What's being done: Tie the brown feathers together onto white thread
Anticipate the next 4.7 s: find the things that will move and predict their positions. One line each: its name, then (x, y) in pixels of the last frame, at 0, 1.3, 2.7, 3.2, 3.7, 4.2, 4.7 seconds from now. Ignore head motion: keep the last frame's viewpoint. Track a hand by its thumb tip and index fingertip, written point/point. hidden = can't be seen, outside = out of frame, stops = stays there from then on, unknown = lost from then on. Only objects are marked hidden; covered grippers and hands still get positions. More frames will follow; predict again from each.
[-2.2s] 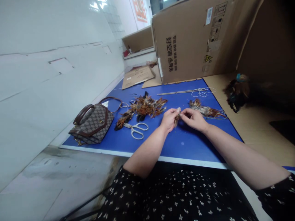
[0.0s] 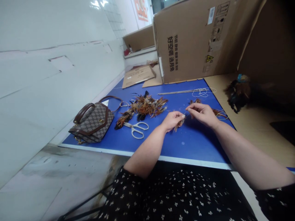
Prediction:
small brown feather bundle: (180, 122) (180, 121) (181, 120) stops
left hand: (187, 115)/(184, 118) (186, 115)/(183, 117) (184, 113)/(182, 114) (184, 113)/(183, 114) (184, 111)/(182, 111) (184, 110)/(183, 109) (186, 111)/(185, 111)

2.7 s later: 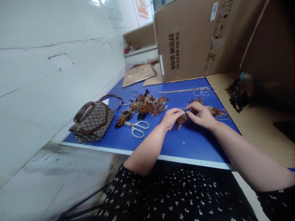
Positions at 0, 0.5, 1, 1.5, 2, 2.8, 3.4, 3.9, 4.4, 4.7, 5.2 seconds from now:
left hand: (185, 112)/(183, 114) (185, 112)/(184, 113) (185, 110)/(183, 110) (185, 109)/(184, 108) (187, 110)/(186, 110) (188, 112)/(186, 113) (186, 110)/(183, 113) (183, 111)/(183, 111) (182, 110)/(182, 111) stops

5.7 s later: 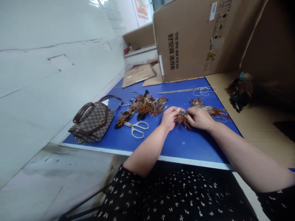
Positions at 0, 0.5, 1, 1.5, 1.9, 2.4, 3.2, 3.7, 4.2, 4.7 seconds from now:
small brown feather bundle: (182, 117) (181, 119) (181, 118) (182, 117) (183, 120) (176, 118) (172, 117) (172, 119) (167, 123) (146, 129)
length of white thread: hidden hidden hidden hidden hidden (181, 115) (182, 108) (182, 111) (180, 118) (172, 129)
left hand: (181, 108)/(180, 111) (181, 106)/(180, 113) (180, 106)/(179, 112) (180, 107)/(181, 110) (185, 116)/(182, 109) (179, 113)/(177, 107) (174, 111)/(172, 106) (176, 111)/(174, 108) (175, 126)/(172, 118) (149, 128)/(148, 126)
right hand: (187, 115)/(190, 118) (187, 115)/(188, 117) (187, 116)/(189, 118) (186, 116)/(190, 118) (188, 114)/(189, 117) (184, 116)/(183, 116) (192, 108)/(190, 106) (192, 108)/(189, 106) (191, 108)/(188, 107) (189, 110)/(187, 108)

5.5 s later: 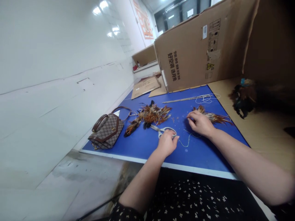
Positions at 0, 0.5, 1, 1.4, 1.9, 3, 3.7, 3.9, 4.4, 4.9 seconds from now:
small brown feather bundle: (174, 137) (170, 132) (171, 134) hidden hidden (165, 139) (161, 139) stops
white-handled scissors: (162, 131) (163, 131) (163, 131) (163, 131) (163, 131) (164, 132) (166, 131) (166, 131) (175, 130) (180, 126)
length of white thread: (186, 145) (186, 145) (185, 145) (185, 146) (184, 145) hidden (180, 145) (179, 145) (178, 146) (183, 144)
left hand: (178, 137)/(176, 135) (176, 132)/(175, 127) (173, 132)/(174, 127) (170, 131)/(171, 127) (164, 130)/(164, 127) (167, 135)/(165, 128) (161, 136)/(159, 130) stops
right hand: (189, 120)/(187, 119) (189, 120)/(186, 120) (189, 121)/(186, 121) (188, 121)/(186, 121) (178, 127)/(175, 126) (179, 135)/(169, 127) (183, 125)/(183, 126) (178, 128)/(175, 125) (184, 136)/(184, 133) (187, 130)/(187, 129)

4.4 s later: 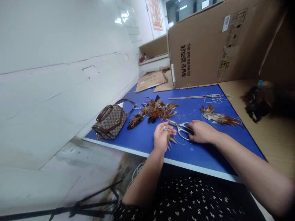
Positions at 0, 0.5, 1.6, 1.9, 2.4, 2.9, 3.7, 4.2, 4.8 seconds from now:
small brown feather bundle: (168, 134) (168, 135) (161, 131) (160, 130) (161, 129) (161, 130) (163, 130) (166, 130) (165, 133)
white-handled scissors: (181, 128) (187, 124) (187, 134) (188, 134) (187, 135) stops
left hand: (170, 131)/(167, 124) (169, 131)/(167, 124) (161, 125)/(159, 121) (161, 125)/(159, 118) (161, 126)/(160, 117) (160, 125)/(159, 117) (161, 126)/(161, 116) (166, 126)/(165, 121) (166, 124)/(165, 126)
right hand: (190, 134)/(190, 131) (194, 129)/(194, 128) (182, 135)/(188, 140) (182, 136)/(189, 141) (182, 138)/(189, 142) (182, 137)/(188, 142) stops

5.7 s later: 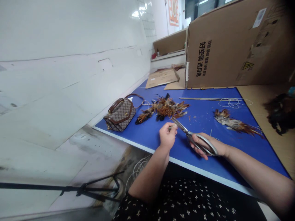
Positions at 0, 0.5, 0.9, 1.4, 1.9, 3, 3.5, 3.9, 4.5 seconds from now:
small brown feather bundle: (171, 129) (179, 132) (179, 131) (156, 120) (153, 125) stops
white-handled scissors: (194, 138) (194, 135) (208, 122) (210, 124) (209, 124) (207, 128) (211, 130) stops
length of white thread: hidden hidden (197, 135) (197, 135) (197, 135) (195, 141) (195, 144) (193, 143) (193, 143)
left hand: (176, 125)/(176, 127) (184, 130)/(184, 132) (184, 128)/(185, 126) (157, 121)/(157, 118) (180, 135)/(177, 123) (206, 123)/(205, 124) (204, 120)/(208, 118) stops
right hand: (191, 134)/(193, 146) (191, 133)/(194, 143) (202, 123)/(213, 130) (209, 126)/(219, 125) (210, 126)/(218, 125) (209, 128)/(216, 128) (224, 116)/(228, 119) (223, 117)/(224, 120) (223, 117)/(225, 120)

